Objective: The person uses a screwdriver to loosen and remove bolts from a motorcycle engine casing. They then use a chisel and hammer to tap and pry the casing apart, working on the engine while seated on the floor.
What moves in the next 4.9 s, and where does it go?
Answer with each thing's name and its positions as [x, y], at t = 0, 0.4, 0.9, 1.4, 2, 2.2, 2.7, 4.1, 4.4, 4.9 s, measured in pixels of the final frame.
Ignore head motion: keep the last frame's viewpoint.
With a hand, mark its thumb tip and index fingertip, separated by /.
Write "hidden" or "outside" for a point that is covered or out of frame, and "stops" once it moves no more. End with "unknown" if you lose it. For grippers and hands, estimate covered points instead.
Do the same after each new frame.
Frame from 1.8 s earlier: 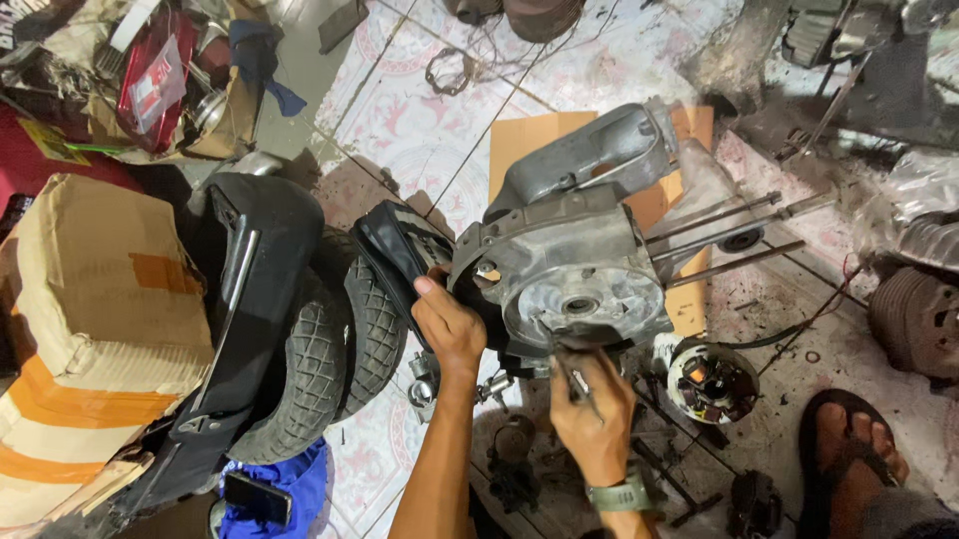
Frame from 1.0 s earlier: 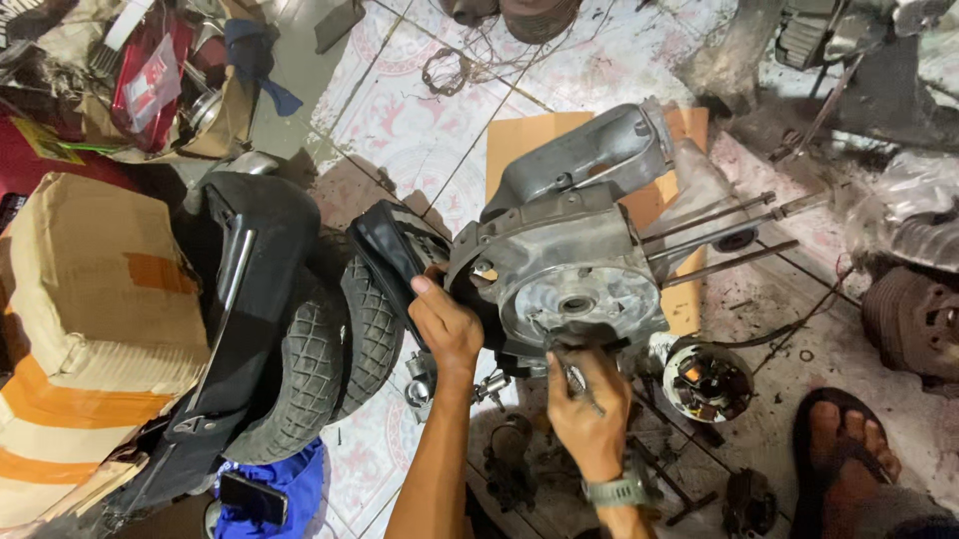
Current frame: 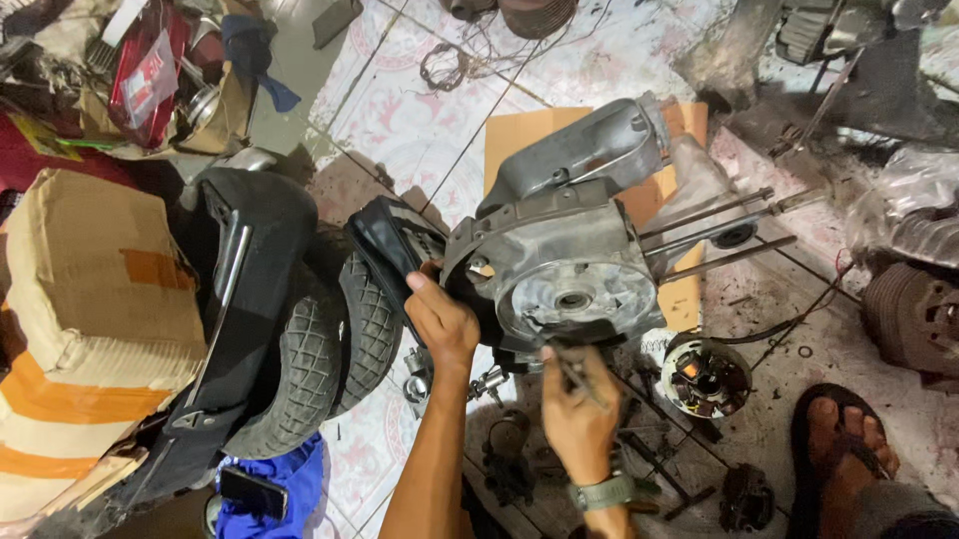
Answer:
metal chisel tool: [581, 380] [578, 374] [607, 383] [560, 372] [562, 353] [562, 354] [585, 347] [572, 345] [562, 347] [562, 340]
right hand: [547, 357]/[552, 358] [545, 356]/[550, 354] [588, 378]/[590, 359] [542, 362]/[539, 345] [549, 350]/[548, 346] [548, 349]/[551, 346] [566, 341]/[571, 344] [561, 344]/[553, 338] [543, 341]/[540, 337] [549, 343]/[541, 333]

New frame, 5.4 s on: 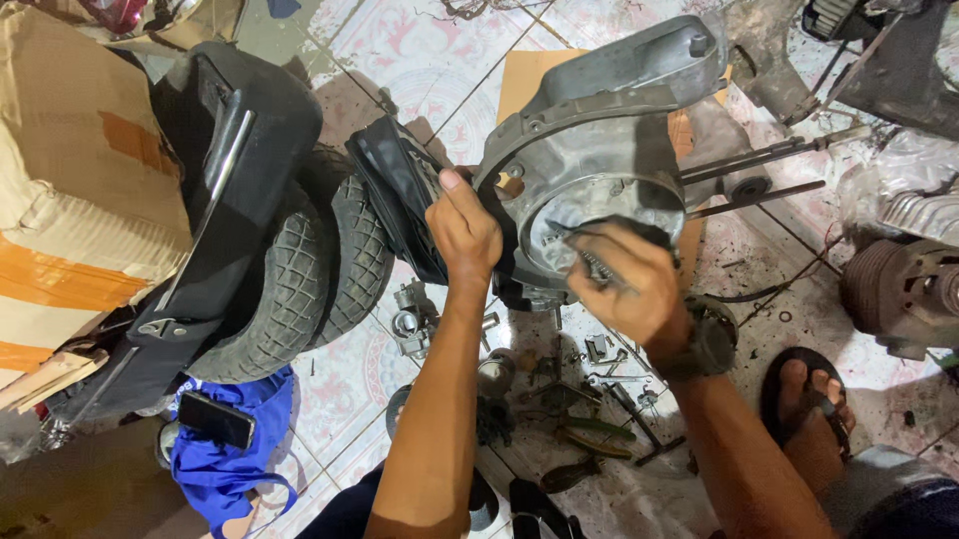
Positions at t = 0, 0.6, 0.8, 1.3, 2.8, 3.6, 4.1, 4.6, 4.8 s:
metal chisel tool: [587, 256] [586, 252] [587, 258] [587, 256] [580, 257] [582, 230] stops
right hand: [577, 258]/[570, 248] [572, 256]/[564, 250] [576, 258]/[567, 250] [567, 255]/[566, 247] [569, 259]/[560, 253] [574, 236]/[578, 227] [569, 231]/[572, 225] [569, 239]/[566, 232] [573, 242]/[571, 237]

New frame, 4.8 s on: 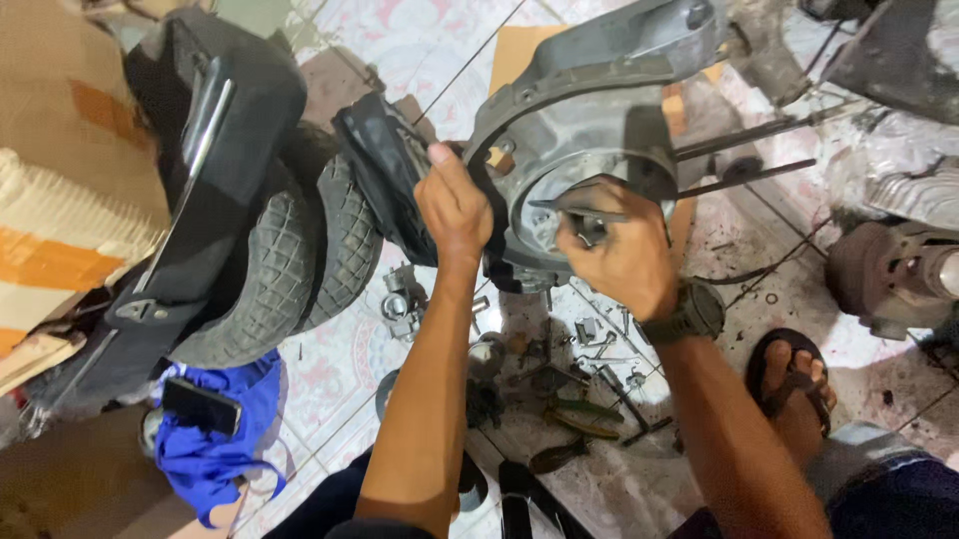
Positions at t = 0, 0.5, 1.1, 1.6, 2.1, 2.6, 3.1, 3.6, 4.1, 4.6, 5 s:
metal chisel tool: [575, 211] [600, 220] [582, 236] [541, 233] [547, 235] [545, 231] [549, 244] [566, 309] [592, 236] [600, 233] [633, 257]
left hand: [439, 151]/[467, 170] [443, 157]/[444, 149] [435, 156]/[464, 159] [437, 155]/[465, 169] [436, 152]/[467, 167] [436, 153]/[468, 170] [437, 148]/[469, 155] [441, 150]/[460, 158] [439, 149]/[463, 169] [435, 150]/[461, 176] [440, 150]/[456, 160]
right hand: [564, 220]/[562, 215] [585, 213]/[584, 210] [565, 229]/[567, 227] [529, 220]/[533, 218] [542, 224]/[548, 230] [533, 218]/[546, 235] [542, 241]/[550, 263] [563, 292]/[553, 295] [587, 227]/[580, 199] [599, 227]/[590, 199] [636, 248]/[623, 221]

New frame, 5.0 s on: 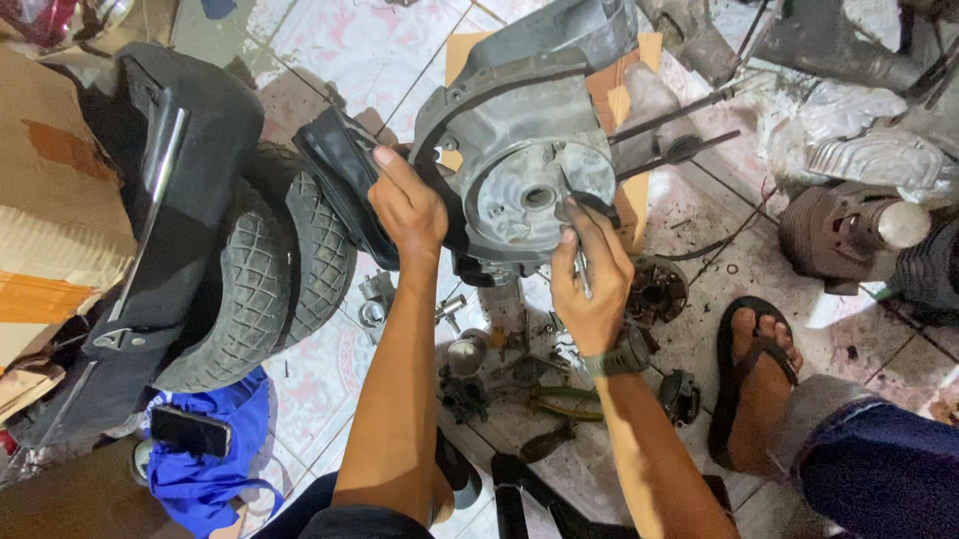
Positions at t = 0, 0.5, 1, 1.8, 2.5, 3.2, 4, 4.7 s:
metal chisel tool: [574, 237] [584, 233] [587, 235] [593, 225] [585, 230] [589, 232] [613, 238] [614, 241]
right hand: [575, 227]/[561, 204] [580, 225]/[564, 206] [585, 227]/[569, 205] [589, 213]/[578, 189] [581, 225]/[569, 202] [581, 220]/[571, 201] [607, 228]/[595, 209] [606, 233]/[595, 217]

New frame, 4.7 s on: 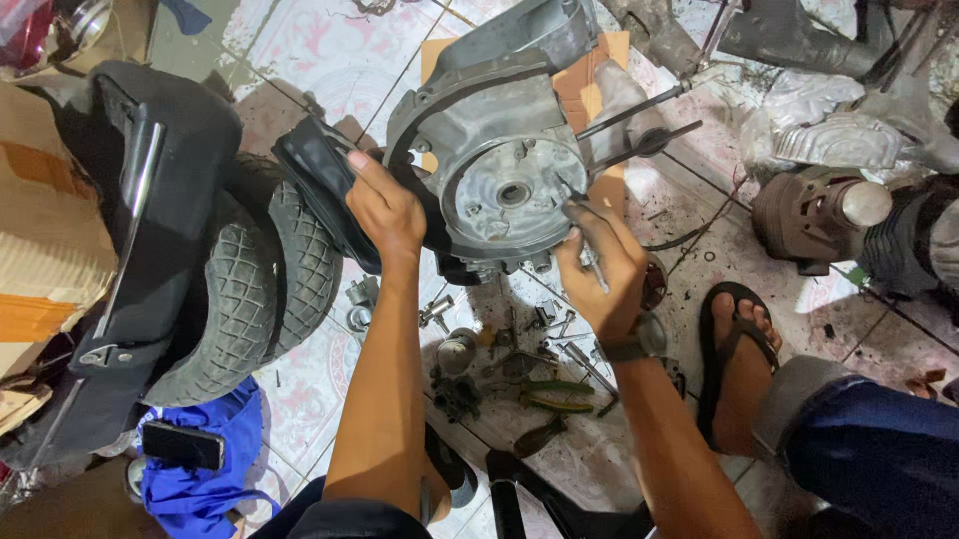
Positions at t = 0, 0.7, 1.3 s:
right hand: [575, 227]/[563, 212] [579, 243]/[563, 232] [566, 234]/[559, 226]

